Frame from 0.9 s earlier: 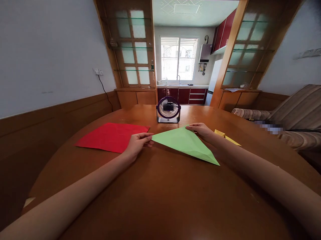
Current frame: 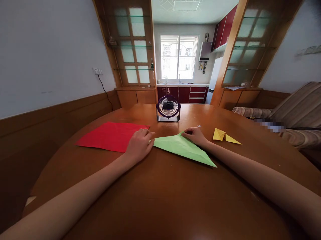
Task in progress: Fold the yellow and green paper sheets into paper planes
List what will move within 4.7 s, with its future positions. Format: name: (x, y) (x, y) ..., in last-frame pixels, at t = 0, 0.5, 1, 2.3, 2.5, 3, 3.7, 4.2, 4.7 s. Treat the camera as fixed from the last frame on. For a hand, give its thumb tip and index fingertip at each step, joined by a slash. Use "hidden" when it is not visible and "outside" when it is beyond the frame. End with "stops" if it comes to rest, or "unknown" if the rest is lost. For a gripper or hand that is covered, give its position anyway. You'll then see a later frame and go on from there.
green paper sheet: (182, 146) (181, 147) (181, 146) (181, 147) (179, 148) (176, 147) (174, 144) stops
left hand: (155, 140)/(156, 135) (174, 163)/(172, 145) (176, 166)/(177, 149) (184, 170)/(184, 151) (183, 169)/(181, 148) (169, 153)/(170, 144) (168, 150)/(173, 144) (170, 152)/(172, 143) (170, 152)/(172, 143)
right hand: (182, 134)/(182, 136) (182, 135)/(182, 137) (182, 134)/(182, 137) (183, 132)/(180, 130) (183, 144)/(179, 145) (183, 151)/(176, 151) (179, 148)/(173, 142) (183, 149)/(177, 142) (197, 150)/(190, 140)

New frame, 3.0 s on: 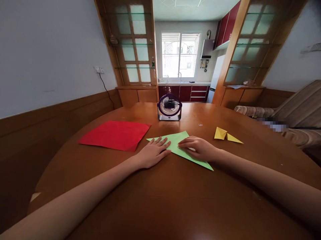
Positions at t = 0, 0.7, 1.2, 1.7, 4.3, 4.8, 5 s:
left hand: (170, 151)/(171, 142) (169, 149)/(174, 143) (171, 150)/(173, 142) (171, 150)/(173, 142) (143, 146)/(144, 152) (173, 155)/(173, 142) (173, 153)/(170, 141)
right hand: (184, 149)/(177, 150) (180, 146)/(174, 140) (184, 148)/(178, 140) (198, 148)/(191, 139) (203, 144)/(201, 147) (188, 154)/(181, 142) (187, 154)/(182, 142)

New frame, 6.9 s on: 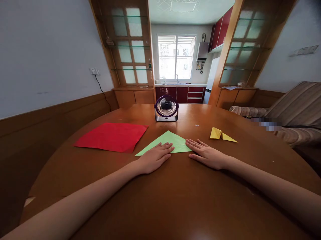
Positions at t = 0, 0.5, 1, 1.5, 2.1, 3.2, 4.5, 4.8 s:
left hand: (172, 155)/(176, 148) (175, 167)/(177, 151) (171, 153)/(168, 159) (172, 163)/(175, 162) (172, 156)/(171, 160) (148, 137)/(144, 141) (164, 151)/(168, 142) (164, 151)/(165, 140)

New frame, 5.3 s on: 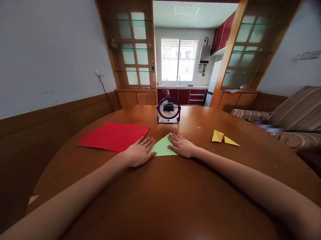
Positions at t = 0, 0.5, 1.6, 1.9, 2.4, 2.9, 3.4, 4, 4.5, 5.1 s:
green paper sheet: (166, 147) (165, 147) (165, 148) (167, 147) (171, 146) (173, 146) stops
left hand: (157, 153)/(155, 142) (162, 153)/(159, 137) (141, 154)/(144, 132) (164, 149)/(166, 136) unknown
right hand: (167, 147)/(167, 136) (167, 147)/(168, 137) (167, 147)/(167, 137) (167, 148)/(167, 137) (175, 152)/(172, 139) (186, 157)/(180, 141) (192, 158)/(188, 139) (189, 166)/(179, 154) (206, 155)/(204, 160) (209, 148)/(207, 156)

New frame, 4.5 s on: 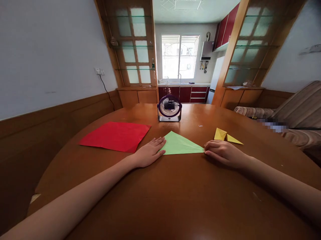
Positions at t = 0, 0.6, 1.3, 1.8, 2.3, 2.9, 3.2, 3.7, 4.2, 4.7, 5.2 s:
green paper sheet: (176, 145) (174, 144) (173, 137) (176, 137) (176, 142) (177, 145) (177, 143) (178, 142) (178, 142) stops
left hand: (166, 151)/(168, 141) (167, 152)/(163, 136) (162, 145)/(161, 126) (160, 145)/(164, 144) (166, 158)/(169, 156) (167, 163)/(172, 155) (165, 156)/(169, 156) (166, 152)/(170, 155) (169, 160)/(171, 160) (171, 158)/(165, 164) (169, 157)/(161, 161)
right hand: (208, 153)/(205, 158) (211, 146)/(209, 155) (190, 143)/(188, 135) (199, 141)/(195, 141) (194, 145)/(189, 146) (189, 160)/(181, 151) (195, 156)/(185, 153) (200, 173)/(184, 154) unknown

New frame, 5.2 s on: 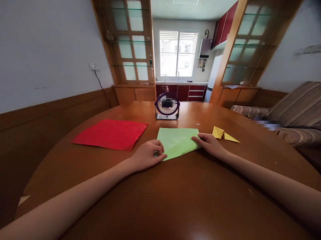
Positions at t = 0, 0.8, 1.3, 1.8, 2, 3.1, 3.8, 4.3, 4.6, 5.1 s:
left hand: (167, 155)/(159, 159) (166, 156)/(172, 149) (164, 159)/(179, 157) (170, 158)/(179, 159) (181, 158)/(186, 151) (184, 171)/(190, 152) (184, 172)/(190, 152) unknown
right hand: (192, 137)/(200, 145) (188, 139)/(192, 143) (188, 140)/(189, 136) (189, 140)/(190, 141) (189, 141)/(190, 141) (191, 141)/(188, 143) stops

